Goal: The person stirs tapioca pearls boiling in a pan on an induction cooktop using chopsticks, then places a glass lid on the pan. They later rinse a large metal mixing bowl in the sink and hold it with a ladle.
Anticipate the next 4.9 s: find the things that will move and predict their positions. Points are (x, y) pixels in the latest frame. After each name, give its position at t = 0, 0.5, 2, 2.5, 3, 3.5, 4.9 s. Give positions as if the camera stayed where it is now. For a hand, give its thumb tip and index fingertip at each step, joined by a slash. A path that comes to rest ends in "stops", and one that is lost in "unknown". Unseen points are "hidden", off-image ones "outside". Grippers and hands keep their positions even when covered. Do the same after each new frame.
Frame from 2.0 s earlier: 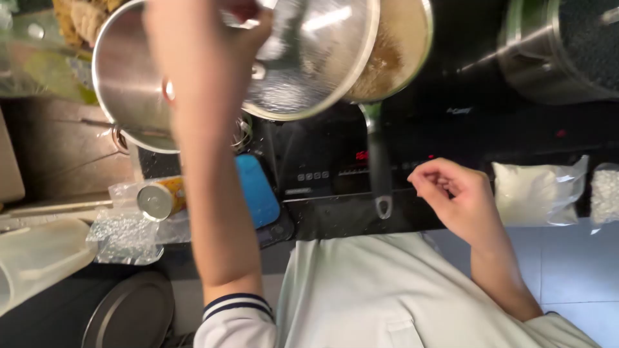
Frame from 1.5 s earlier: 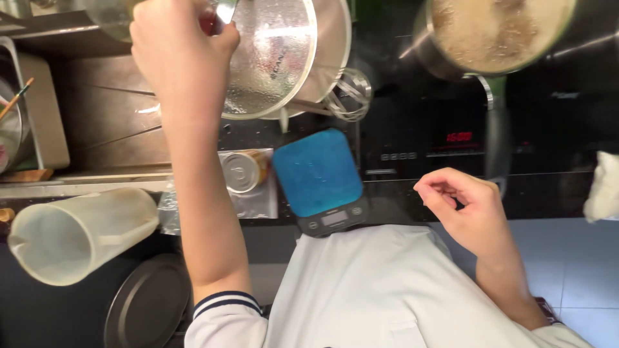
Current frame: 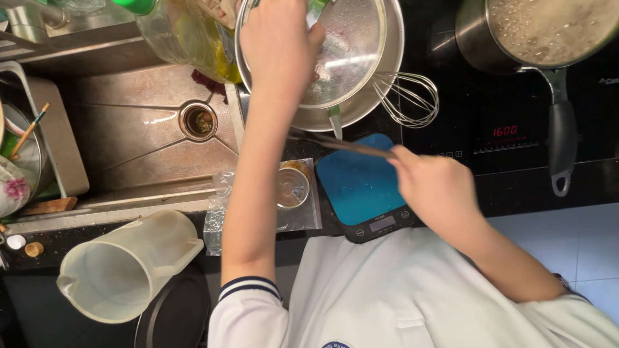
glass pan lid: (321, 43) (311, 44) (312, 56) stops
pair of dark wooden chopsticks: (334, 143) (523, 171) (576, 169) (539, 107) (582, 75) outside outside
left hand: (317, 23)/(300, 8) (316, 36)/(302, 32) (602, 217)/(606, 204) (508, 162)/(505, 177) (516, 156)/(512, 140) (615, 168)/(574, 101) (545, 123)/(527, 115)
right hand: (391, 161)/(394, 159) (562, 222)/(551, 212) (547, 233)/(534, 231) (584, 151)/(596, 137) (587, 144)/(607, 126) (587, 139)/(600, 129) outside

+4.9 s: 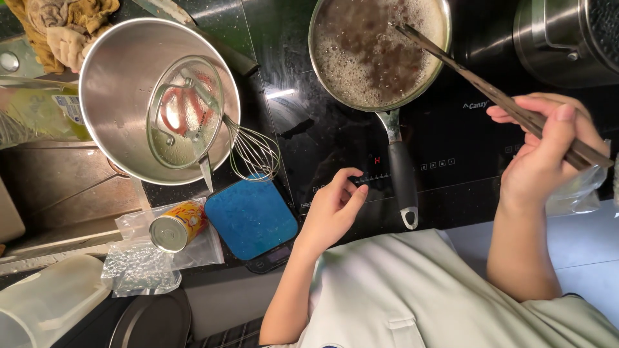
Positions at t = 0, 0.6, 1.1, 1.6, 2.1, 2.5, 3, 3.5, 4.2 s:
pair of dark wooden chopsticks: (501, 98) (500, 114) (505, 118) (499, 120) (500, 121) (505, 124) (507, 122) (508, 122) (503, 116)
right hand: (561, 116)/(523, 115) (555, 128)/(521, 120) (571, 130)/(518, 128) (565, 140)/(516, 132) (567, 141)/(516, 136) (568, 141)/(518, 138) (572, 138)/(523, 135) (571, 138)/(523, 135) (561, 120)/(524, 125)

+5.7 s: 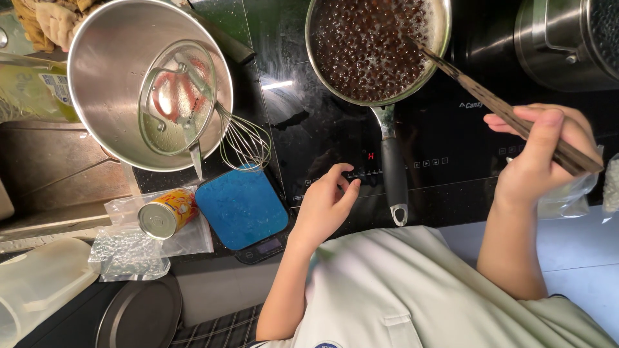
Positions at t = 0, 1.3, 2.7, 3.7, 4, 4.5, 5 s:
pair of dark wooden chopsticks: (499, 105) (499, 107) (436, 122) (486, 106) (503, 103) stops
right hand: (552, 114)/(519, 117) (554, 116)/(519, 120) (469, 117)/(451, 126) (531, 105)/(504, 112) (549, 108)/(520, 110) stops

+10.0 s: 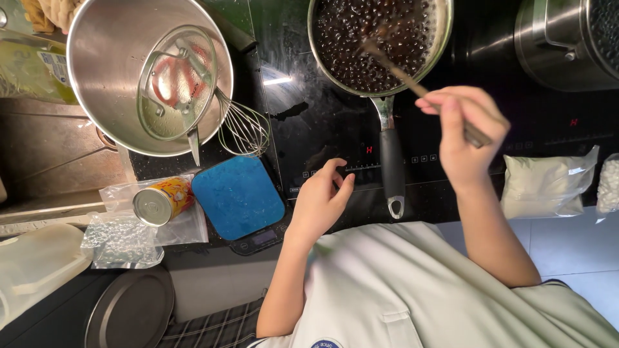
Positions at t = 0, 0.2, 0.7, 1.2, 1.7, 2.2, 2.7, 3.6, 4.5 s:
pair of dark wooden chopsticks: (422, 93) (418, 101) (423, 20) (445, 49) (466, 55) (421, 64) (409, 56) (407, 55) (431, 51)
right hand: (454, 94)/(434, 98) (448, 94)/(428, 104) (445, 15)/(424, 22) (456, 29)/(438, 49) (459, 32)/(441, 54) (437, 49)/(425, 63) (413, 45)/(403, 50) (421, 44)/(412, 56) (445, 28)/(428, 45)

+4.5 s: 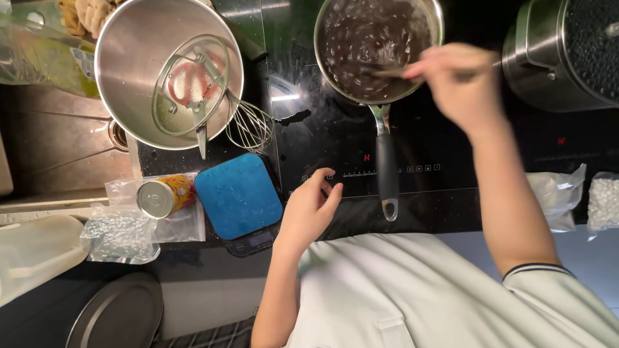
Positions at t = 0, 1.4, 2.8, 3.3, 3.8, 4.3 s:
pair of dark wooden chopsticks: (421, 72) (467, 100) (276, 148) (151, 117) (142, 121) (128, 108)
left hand: (342, 187)/(334, 173) (343, 207)/(335, 193) (218, 246)/(217, 226) (167, 255)/(169, 234) (158, 248)/(161, 228) (168, 233)/(170, 215)
right hand: (433, 53)/(418, 68) (506, 107)/(479, 111) (264, 206)/(276, 174) (150, 160)/(134, 148) (145, 185)/(121, 139) (168, 193)/(154, 182)

